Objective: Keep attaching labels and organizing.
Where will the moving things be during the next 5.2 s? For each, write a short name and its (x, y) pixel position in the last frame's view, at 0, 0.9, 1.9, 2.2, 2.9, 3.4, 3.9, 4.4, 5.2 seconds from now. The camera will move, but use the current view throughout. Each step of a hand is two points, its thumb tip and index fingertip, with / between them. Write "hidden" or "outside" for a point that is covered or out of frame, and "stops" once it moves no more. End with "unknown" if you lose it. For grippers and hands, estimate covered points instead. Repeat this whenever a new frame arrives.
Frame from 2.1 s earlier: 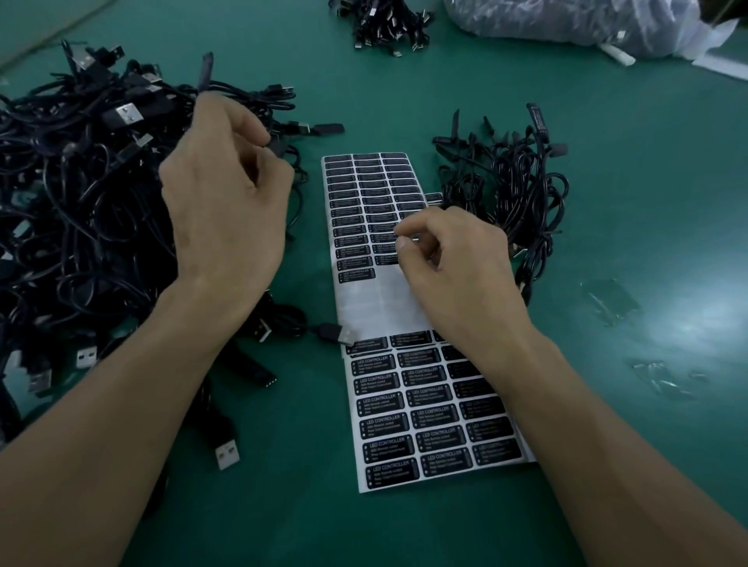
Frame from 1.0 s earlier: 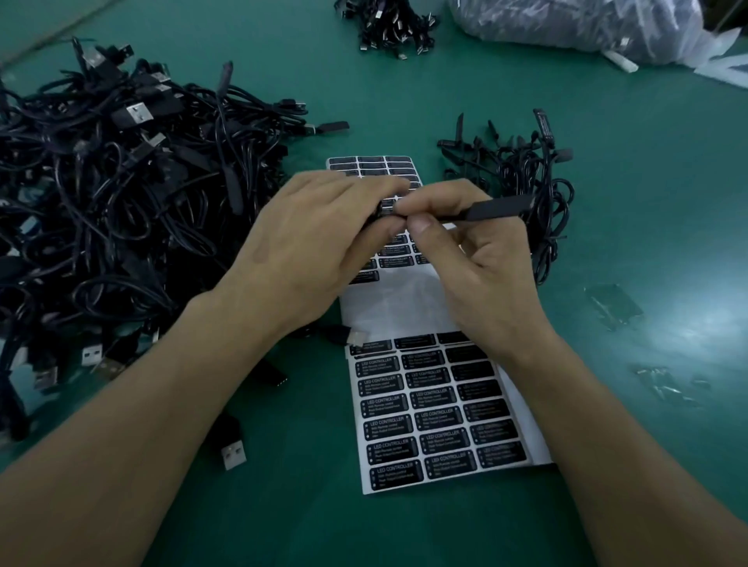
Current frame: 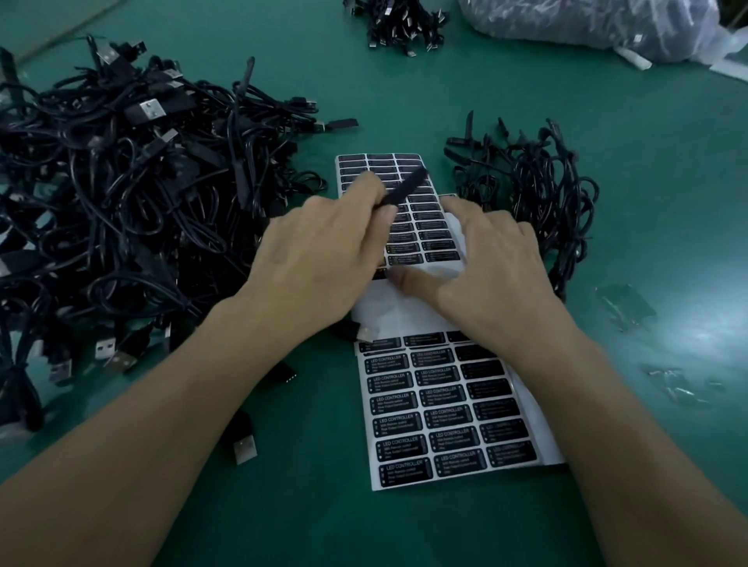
black USB cable with inline controller: (401, 188) (392, 202) (394, 206) (387, 196) (389, 195) (386, 197) (367, 185) (365, 182) (319, 152)
partly used sheet of black labels: (403, 234) (412, 220) (424, 218) (424, 200) (432, 212) (432, 209) (428, 211) (427, 209) (406, 252)
small black label sticker: hidden hidden hidden (388, 242) hidden hidden hidden hidden (374, 222)
left hand: (393, 204)/(376, 219) (445, 302)/(377, 242) (434, 272)/(373, 244) (439, 262)/(370, 236) (417, 259)/(374, 237) (422, 237)/(369, 239) (397, 239)/(353, 230) (396, 236)/(349, 227) (357, 201)/(320, 200)
right hand: (391, 264)/(438, 198) (409, 254)/(431, 184) (413, 251)/(444, 154) (428, 248)/(455, 149) (428, 241)/(465, 151) (419, 232)/(449, 153) (415, 238)/(444, 152) (418, 241)/(440, 157) (416, 251)/(461, 175)

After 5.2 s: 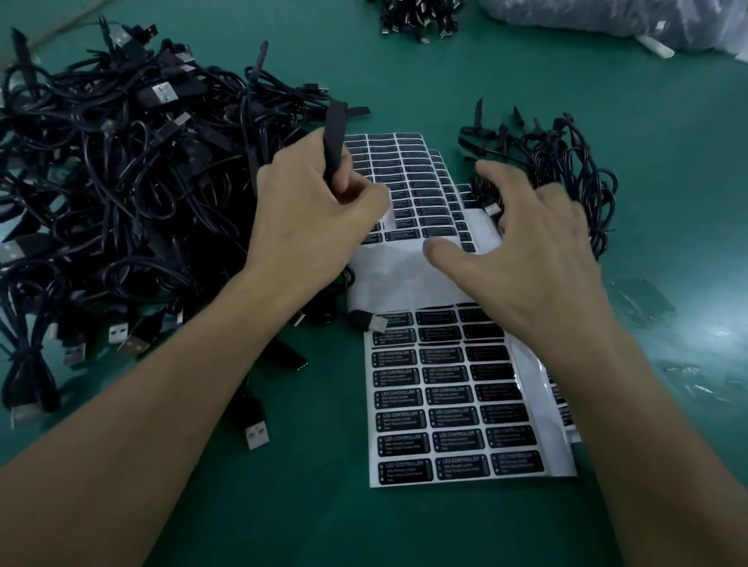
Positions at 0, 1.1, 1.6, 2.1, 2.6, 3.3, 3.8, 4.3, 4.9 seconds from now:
black USB cable with inline controller: (334, 138) (372, 153) (395, 163) (434, 202) (426, 195) (421, 205) (419, 208) (420, 207) (419, 200)
small black label sticker: (388, 210) (418, 199) (466, 151) (486, 133) (441, 178) (429, 192) (426, 195) stops
left hand: (370, 189)/(335, 188) (408, 222)/(371, 200) (399, 177)/(404, 224) (424, 211)/(415, 238) (418, 206)/(421, 230) (427, 232)/(432, 221) (428, 234)/(428, 224) (427, 234)/(430, 223) (414, 219)/(426, 229)
right hand: (430, 241)/(477, 165) (422, 210)/(414, 211) (456, 183)/(465, 156) (446, 183)/(485, 144) (443, 194)/(439, 193) (436, 201)/(430, 198) (430, 203)/(425, 200) stops

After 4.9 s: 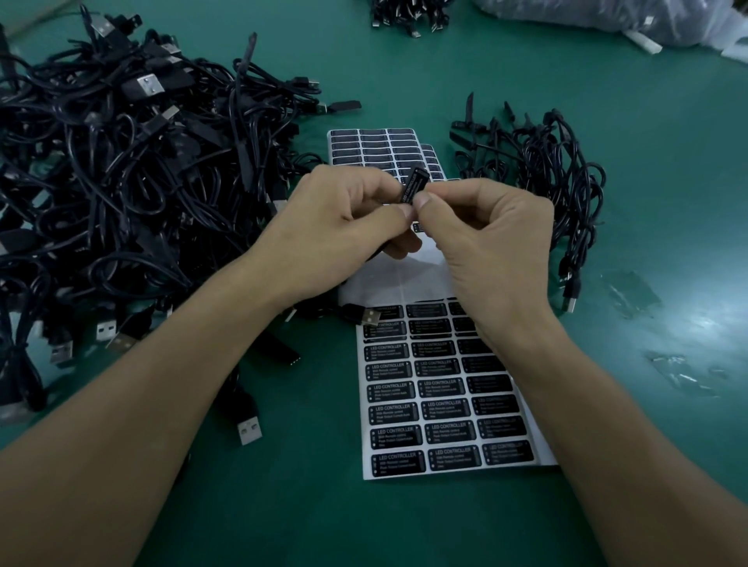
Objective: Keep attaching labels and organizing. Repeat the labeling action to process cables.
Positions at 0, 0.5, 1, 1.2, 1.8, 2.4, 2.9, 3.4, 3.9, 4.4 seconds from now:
black USB cable with inline controller: (410, 193) (409, 190) (411, 191) (420, 185) (420, 183) (384, 192) (523, 145) (518, 174) stops
partly used sheet of black labels: (397, 264) (397, 264) (397, 264) (397, 264) (397, 264) (397, 264) (397, 264) (402, 204) (413, 209) (413, 209)
small black label sticker: (414, 186) (412, 184) (415, 184) (424, 180) (422, 179) (399, 136) (476, 73) (488, 121) (499, 165) (499, 165)
left hand: (405, 213)/(418, 222) (397, 206)/(404, 227) (401, 208)/(407, 226) (404, 210)/(418, 222) (415, 199)/(415, 215) (386, 125)/(405, 152) (288, 91)/(324, 124) (424, 265)/(389, 223) (318, 199)/(296, 186) (326, 141)/(307, 163)
right hand: (418, 197)/(413, 196) (413, 199)/(408, 194) (415, 190)/(439, 203) (408, 187)/(433, 165) (453, 157)/(424, 189) (347, 244)/(352, 249) (534, 135)/(515, 126) (556, 162)/(586, 114) (468, 214)/(523, 169) (460, 201)/(473, 173)

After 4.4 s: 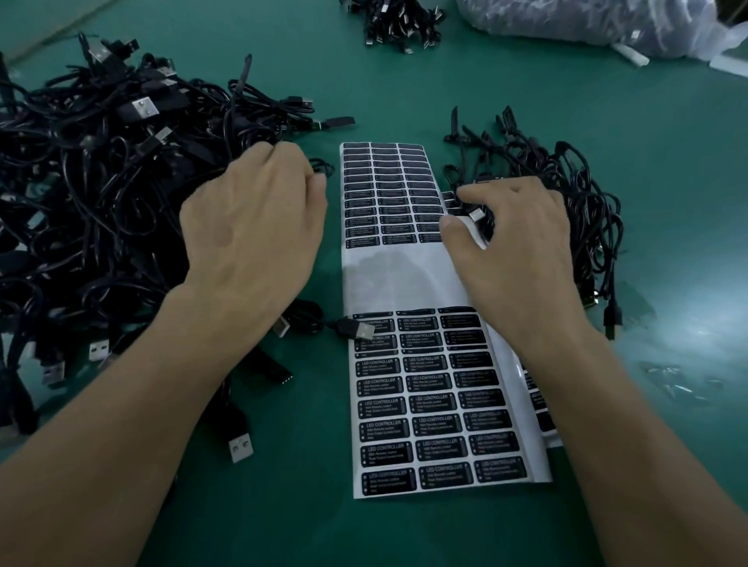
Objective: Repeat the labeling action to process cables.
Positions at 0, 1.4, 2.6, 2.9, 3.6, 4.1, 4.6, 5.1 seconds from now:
black USB cable with inline controller: (320, 170) (398, 203) (405, 205) (394, 200) (400, 216) (392, 187) (383, 187) (380, 193)
partly used sheet of black labels: (396, 222) (396, 222) (385, 235) (380, 235) (380, 233) (390, 219) (391, 225) (396, 215)
small black label sticker: (430, 237) hidden (416, 228) (414, 228) (407, 229) (410, 219) (407, 226) (409, 227)
left hand: (315, 159)/(297, 180) (403, 200)/(389, 237) (389, 205)/(389, 232) (390, 220)/(387, 203) (387, 205)/(387, 197) (376, 185)/(378, 202) (408, 231)/(381, 215) (414, 230)/(373, 225)
right hand: (449, 215)/(462, 187) (416, 212)/(401, 196) (397, 256)/(433, 184) (409, 251)/(425, 211) (419, 241)/(426, 221) (420, 232)/(437, 210) (412, 241)/(437, 209) (417, 233)/(437, 206)

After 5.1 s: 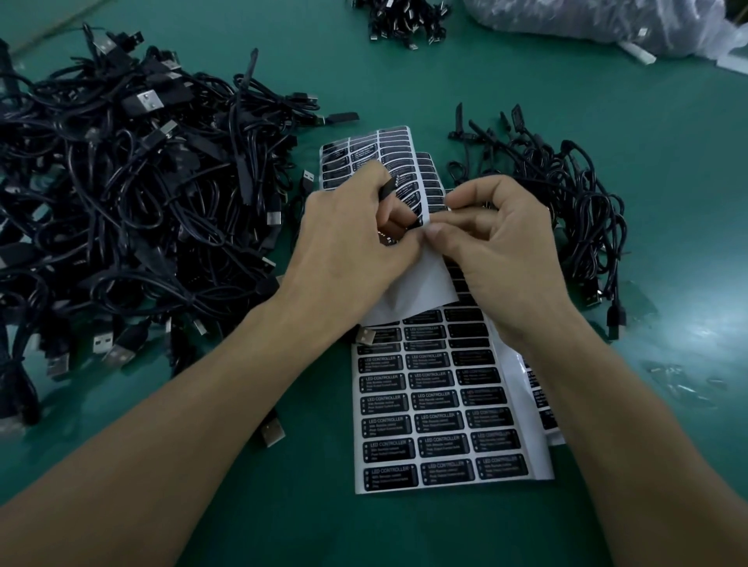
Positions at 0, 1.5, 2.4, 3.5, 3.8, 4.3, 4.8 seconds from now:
black USB cable with inline controller: (387, 188) (359, 172) (372, 177) (417, 196) (419, 205) stops
partly used sheet of black labels: (403, 210) (412, 264) stops
small black label sticker: (415, 223) (414, 233) (434, 213) (456, 175) (433, 191) (431, 198) (429, 199)
left hand: (419, 226)/(379, 220) (387, 216)/(358, 210) (419, 182)/(376, 219) (411, 207)/(418, 230) (417, 217)/(432, 224) (427, 234)/(437, 220) (433, 231)/(437, 220)
right hand: (423, 230)/(444, 202) (400, 238)/(429, 237) (438, 219)/(435, 221) (454, 186)/(454, 190) (435, 197)/(431, 210) stops

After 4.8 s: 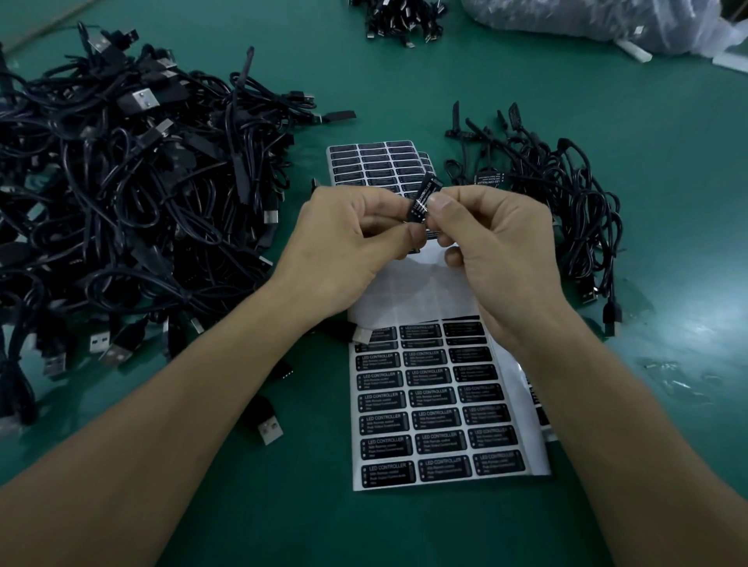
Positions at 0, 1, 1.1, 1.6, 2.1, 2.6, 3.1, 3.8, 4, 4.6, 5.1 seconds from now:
black USB cable with inline controller: (417, 208) (418, 210) (418, 210) (417, 210) (418, 210) (418, 209) (420, 202) (427, 195) (432, 191) (411, 217) (382, 199)
small black label sticker: (424, 199) (424, 199) (424, 200) (422, 199) (424, 199) (423, 199) (423, 196) (429, 190) (434, 187) (413, 214) (362, 134)
left hand: (428, 230)/(431, 219) (432, 230)/(433, 224) (430, 232)/(432, 224) (428, 232)/(427, 225) (429, 232)/(424, 227) (424, 233)/(421, 228) (418, 222)/(424, 226) (413, 223)/(421, 233) (414, 221)/(424, 232) (422, 223)/(410, 230) (381, 156)/(373, 187)
right hand: (430, 198)/(422, 211) (430, 203)/(420, 218) (431, 201)/(419, 216) (428, 201)/(417, 212) (428, 198)/(419, 211) (429, 197)/(417, 210) (430, 200)/(418, 209) (418, 193)/(458, 195) (418, 194)/(438, 176) (425, 188)/(418, 193) (363, 253)/(358, 246)

